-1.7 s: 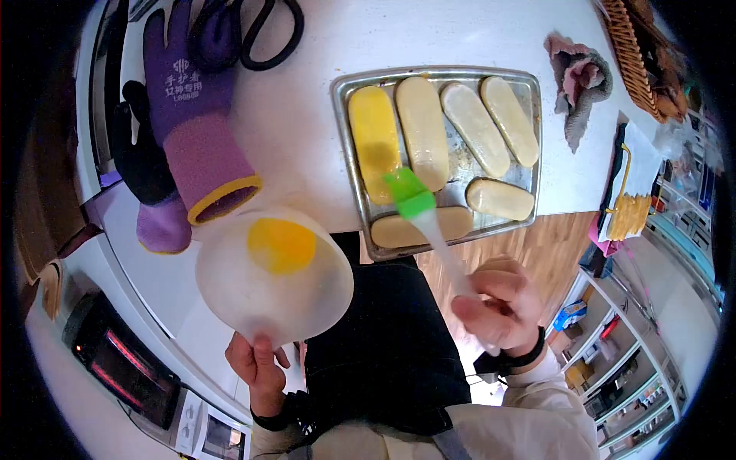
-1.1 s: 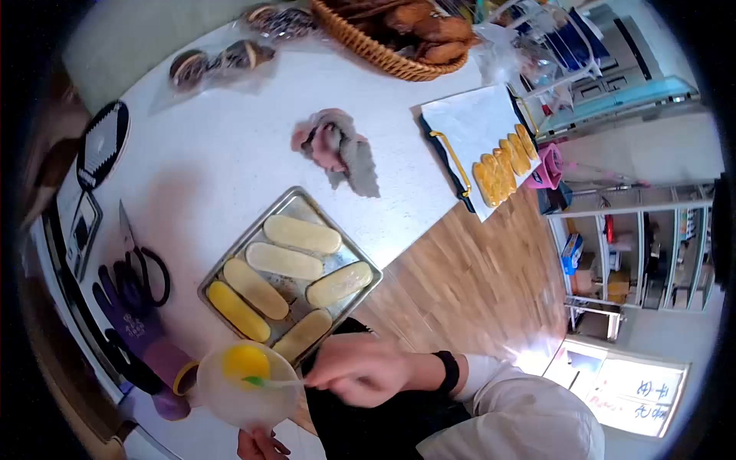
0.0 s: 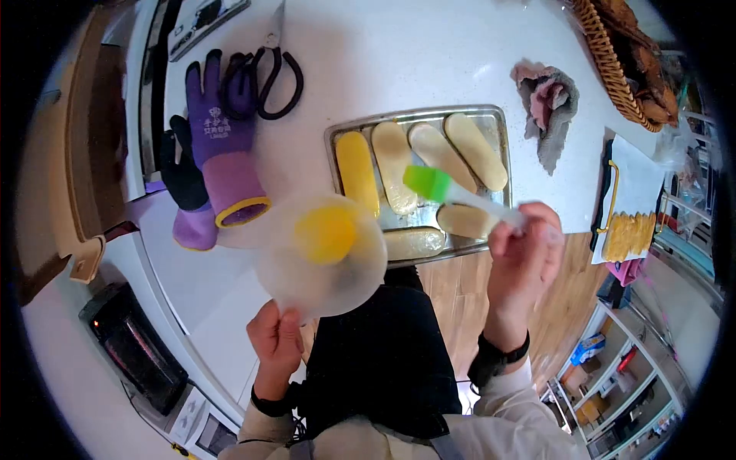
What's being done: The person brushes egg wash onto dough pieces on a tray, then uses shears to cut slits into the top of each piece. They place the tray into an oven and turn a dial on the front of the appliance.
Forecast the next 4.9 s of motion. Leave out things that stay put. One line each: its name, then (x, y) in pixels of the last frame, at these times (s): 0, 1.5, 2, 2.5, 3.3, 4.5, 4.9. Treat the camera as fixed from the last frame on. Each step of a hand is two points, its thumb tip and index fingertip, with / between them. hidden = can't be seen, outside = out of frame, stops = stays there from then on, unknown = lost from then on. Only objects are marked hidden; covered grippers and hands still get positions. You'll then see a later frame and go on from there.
translucent plastic bowl: (321, 255) (284, 258) (283, 260) (284, 265) (299, 267) (312, 261) (305, 262)
green-tipped silicone pastry brush: (477, 202) (418, 198) (423, 254) (416, 233) (461, 275) (448, 226) (456, 218)
left hand: (289, 307)/(297, 311) (254, 300)/(268, 303) (253, 305)/(268, 304) (257, 307)/(272, 306) (266, 313)/(280, 310) (280, 304)/(287, 301) (273, 302)/(283, 302)
right hand: (545, 223)/(528, 204) (425, 238)/(417, 211) (430, 287)/(425, 269) (429, 269)/(419, 252) (493, 306)/(489, 290) (493, 236)/(482, 225) (499, 233)/(491, 222)

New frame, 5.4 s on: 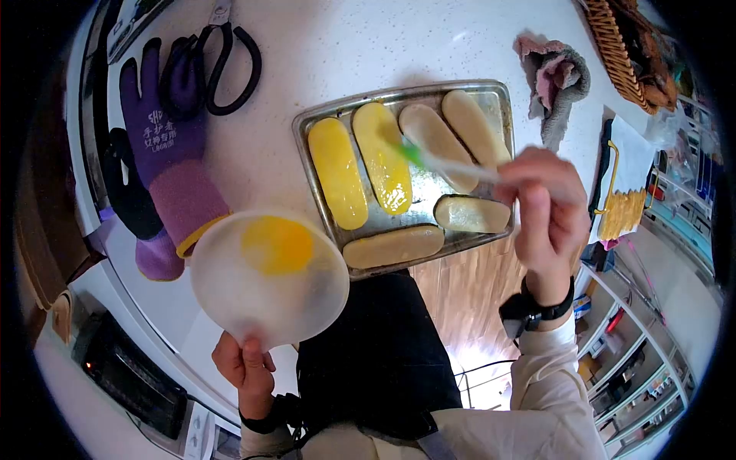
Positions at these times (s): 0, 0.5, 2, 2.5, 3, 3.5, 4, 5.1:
translucent plastic bowl: (269, 277) (264, 273) (267, 282) (274, 285) (312, 252) (341, 249) (318, 252) (278, 266)
green-tipped silicone pastry brush: (471, 171) (446, 108) (422, 237) (415, 207) (498, 305) (397, 263) (509, 212) (500, 154)
left hand: (246, 336)/(259, 327) (239, 330)/(254, 322) (246, 339)/(252, 324) (253, 344)/(259, 327) (271, 325)/(276, 329) (300, 330)/(288, 344) (282, 324)/(287, 315) (254, 330)/(260, 316)
right hand: (528, 179)/(509, 169) (475, 116)/(464, 103) (443, 274)/(433, 270) (434, 243)/(424, 231) (549, 369)/(547, 346) (422, 300)/(419, 283) (580, 234)/(559, 222) (540, 172)/(535, 157)

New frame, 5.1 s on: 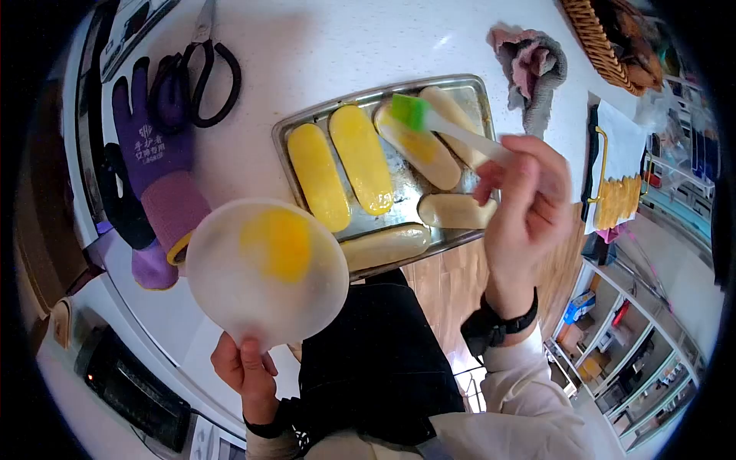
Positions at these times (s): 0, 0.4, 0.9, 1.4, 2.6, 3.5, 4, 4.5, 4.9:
translucent plastic bowl: (267, 271) (263, 272) (264, 278) (261, 275) (313, 258) (290, 263) (279, 267) (274, 268) (271, 274)
green-tipped silicone pastry brush: (474, 141) (456, 135) (475, 166) (463, 140) (397, 288) (480, 190) (458, 203) (480, 215) (501, 203)
left hand: (244, 335)/(252, 321) (240, 334)/(246, 318) (240, 338)/(249, 323) (239, 337)/(243, 317) (269, 326)/(266, 328) (261, 330)/(266, 322) (253, 335)/(262, 323) (245, 331)/(251, 317) (248, 334)/(252, 318)
right hand: (517, 155)/(511, 141) (494, 141)/(482, 128) (510, 167)/(504, 158) (498, 155)/(493, 140) (448, 325)/(452, 313) (515, 209)/(510, 194) (483, 223)/(484, 211) (507, 236)/(505, 225) (528, 218)/(527, 204)

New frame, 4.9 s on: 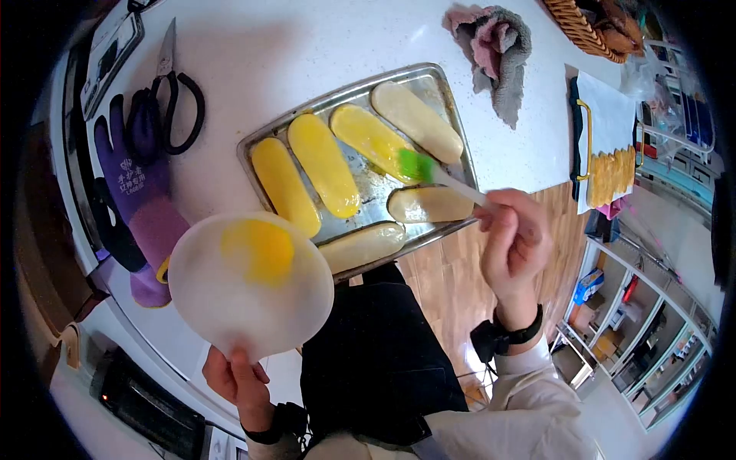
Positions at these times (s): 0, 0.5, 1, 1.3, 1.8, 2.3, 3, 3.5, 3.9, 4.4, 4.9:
translucent plastic bowl: (251, 284) (244, 281) (245, 275) (247, 275) (256, 277) (313, 264) (292, 262) (275, 273) (270, 280) (260, 280) (248, 285)
green-tipped silicone pastry brush: (468, 192) (489, 170) (475, 108) (491, 150) (522, 215) (372, 279) (484, 133) (458, 116) (446, 107) (490, 162) (465, 111)
left hand: (233, 342)/(238, 326) (230, 343)/(232, 323) (229, 337)/(234, 320) (234, 341)/(239, 322) (231, 341)/(243, 333) (279, 335)/(279, 335) (263, 331)/(272, 321) (247, 340)/(260, 327) (243, 341)/(259, 332) (241, 345)/(246, 326) (232, 346)/(236, 326)
right hand: (500, 205)/(497, 190) (528, 187)/(520, 171) (516, 122)/(506, 107) (517, 156)/(513, 140) (601, 253)/(585, 234) (416, 291)/(406, 271) (542, 144)/(523, 131) (495, 123)/(489, 111) (484, 99)/(473, 95) (526, 168)/(520, 158) (496, 116)/(492, 107)

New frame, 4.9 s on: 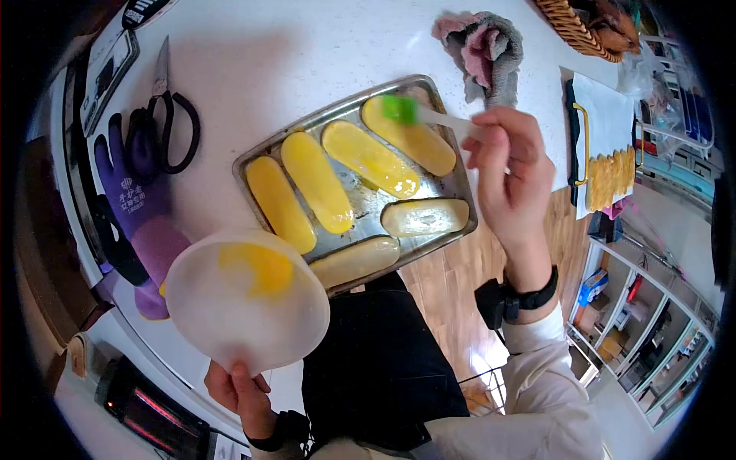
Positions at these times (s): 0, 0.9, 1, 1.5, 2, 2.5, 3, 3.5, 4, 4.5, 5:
translucent plastic bowl: (247, 299) (250, 301) (248, 301) (248, 302) (250, 304) (248, 308) (233, 307) (229, 305) (235, 306) (228, 307) (226, 308)
green-tipped silicone pastry brush: (454, 124) (469, 156) (495, 184) (506, 198) (471, 185) (410, 247) (362, 237) (509, 208) (473, 214) (359, 229) (420, 184)
left hand: (233, 357)/(237, 338) (238, 358)/(239, 340) (234, 357)/(236, 340) (237, 358)/(239, 341) (240, 356)/(242, 343) (235, 362)/(242, 347) (224, 364)/(224, 345) (220, 356)/(223, 342) (223, 360)/(228, 344) (215, 360)/(223, 349) (210, 365)/(226, 356)
right hand: (486, 128)/(481, 119) (494, 167)/(488, 154) (523, 196)/(520, 181) (542, 218)/(536, 201) (514, 208)/(507, 193) (421, 297)/(419, 289) (368, 258)/(350, 248) (541, 275)/(547, 245) (501, 254)/(495, 244) (374, 255)/(357, 256) (494, 221)/(461, 207)

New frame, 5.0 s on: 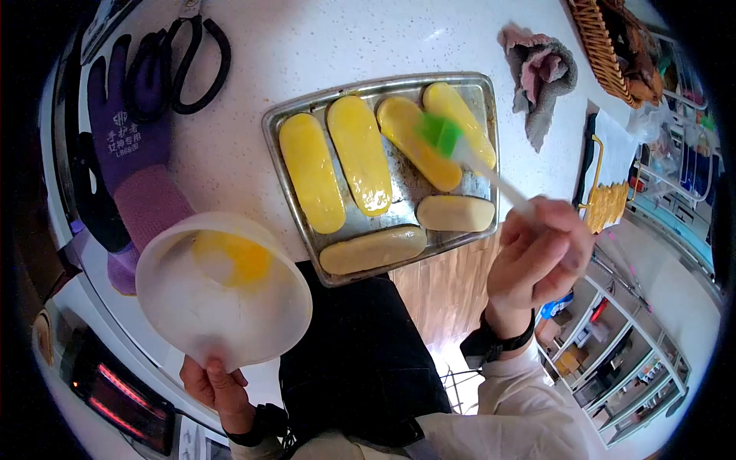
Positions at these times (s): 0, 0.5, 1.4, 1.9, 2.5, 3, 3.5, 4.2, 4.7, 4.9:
translucent plastic bowl: (223, 289) (220, 288) (221, 291) (220, 292) (223, 300) (222, 303) (228, 302) (235, 300) (295, 284) (361, 291)
green-tipped silicone pastry brush: (500, 184) (401, 192) (431, 162) (455, 142) (443, 190) (449, 254) (505, 208) (515, 202) (535, 259) (489, 314)
left hand: (203, 359)/(218, 346) (207, 356)/(206, 334) (208, 360)/(211, 341) (209, 362)/(213, 341) (212, 367)/(212, 347) (215, 368)/(215, 348) (221, 370)/(218, 345) (229, 365)/(228, 346) (265, 353)/(260, 344) (315, 361)/(308, 359)
right hand: (567, 234)/(533, 214) (403, 231)/(401, 220) (445, 191)/(448, 169) (504, 170)/(492, 146) (482, 218)/(478, 197) (486, 268)/(475, 254) (536, 220)/(527, 205) (558, 217)/(544, 202) (566, 291)/(565, 275) (553, 344)/(533, 321)

